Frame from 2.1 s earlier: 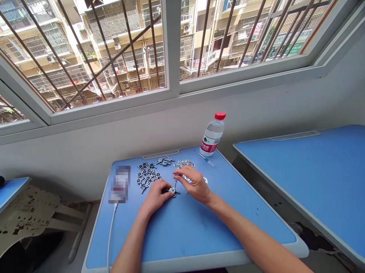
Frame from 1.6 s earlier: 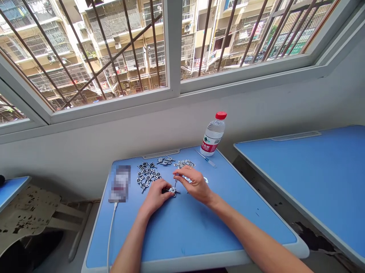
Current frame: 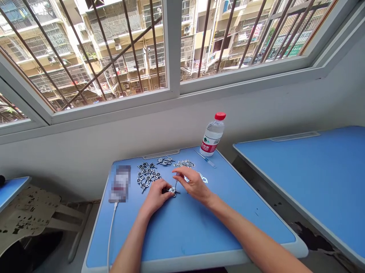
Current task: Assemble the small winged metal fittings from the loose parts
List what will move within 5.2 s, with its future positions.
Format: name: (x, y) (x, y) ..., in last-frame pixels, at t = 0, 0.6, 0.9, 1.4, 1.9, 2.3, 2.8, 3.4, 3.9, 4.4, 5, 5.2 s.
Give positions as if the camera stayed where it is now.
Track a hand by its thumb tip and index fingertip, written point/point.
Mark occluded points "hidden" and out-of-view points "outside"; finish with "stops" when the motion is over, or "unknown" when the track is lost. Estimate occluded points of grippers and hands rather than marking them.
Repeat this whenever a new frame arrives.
left hand: (174, 193)/(171, 193) (173, 192)/(171, 192) (173, 193)/(171, 192) (174, 193)/(171, 192) (173, 192)/(171, 192) (173, 193)/(171, 193) (173, 195)/(173, 193) (175, 198)/(175, 186) (175, 196)/(171, 193) stops

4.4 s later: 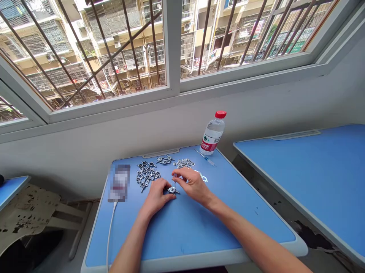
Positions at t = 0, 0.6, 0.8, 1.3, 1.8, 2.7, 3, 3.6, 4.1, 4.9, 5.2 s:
right hand: (175, 176)/(172, 178) (175, 176)/(170, 174) (176, 176)/(169, 174) (175, 175)/(172, 179) (176, 175)/(172, 174) (171, 182)/(163, 180) (170, 180)/(166, 183) (172, 180)/(163, 174) (171, 178)/(166, 180) stops

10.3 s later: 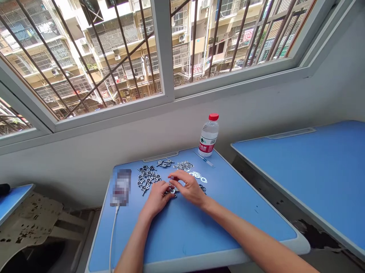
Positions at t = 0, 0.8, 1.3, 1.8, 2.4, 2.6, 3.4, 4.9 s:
small thin screwdriver: (172, 184) (176, 185) (176, 185) (174, 187) (175, 187) (175, 186) (174, 183) (179, 174)
left hand: (173, 193)/(174, 192) (173, 194)/(174, 180) (173, 193)/(174, 181) (173, 193)/(174, 186) (175, 197)/(172, 183) (177, 201)/(170, 189) (174, 194)/(170, 190) (174, 194)/(171, 191)
right hand: (171, 179)/(169, 180) (176, 176)/(172, 178) (176, 177)/(171, 178) (173, 178)/(171, 183) (173, 178)/(169, 176) (172, 179)/(167, 178) (174, 177)/(171, 177) (182, 166)/(183, 169)

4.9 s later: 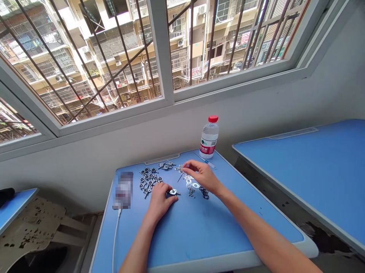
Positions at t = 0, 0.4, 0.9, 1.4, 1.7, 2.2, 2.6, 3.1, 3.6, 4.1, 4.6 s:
small thin screwdriver: (180, 177) (179, 179) (178, 185) (177, 186) (177, 186) (177, 186) (176, 185) (173, 186) stops
right hand: (183, 168)/(184, 171) (181, 169)/(183, 173) (178, 177)/(179, 180) (175, 179)/(174, 180) (177, 178)/(171, 177) (177, 178)/(175, 180) (177, 177)/(174, 178) (174, 181)/(170, 181) (172, 184)/(165, 185) (172, 183)/(166, 187) (170, 184)/(166, 189)

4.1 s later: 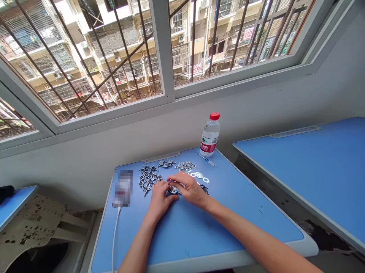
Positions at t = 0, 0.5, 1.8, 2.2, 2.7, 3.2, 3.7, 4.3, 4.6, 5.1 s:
small thin screwdriver: (172, 184) (171, 186) (178, 182) (178, 183) (177, 184) (176, 185) (177, 186) (176, 185) (176, 185) (182, 172)
right hand: (171, 181)/(166, 185) (169, 182)/(165, 187) (178, 167)/(180, 170) (178, 171)/(179, 173) (176, 174)/(176, 175) (175, 177)/(173, 178) (175, 179)/(174, 180) (174, 178)/(174, 180) (174, 178)/(173, 181) (185, 161)/(185, 163)

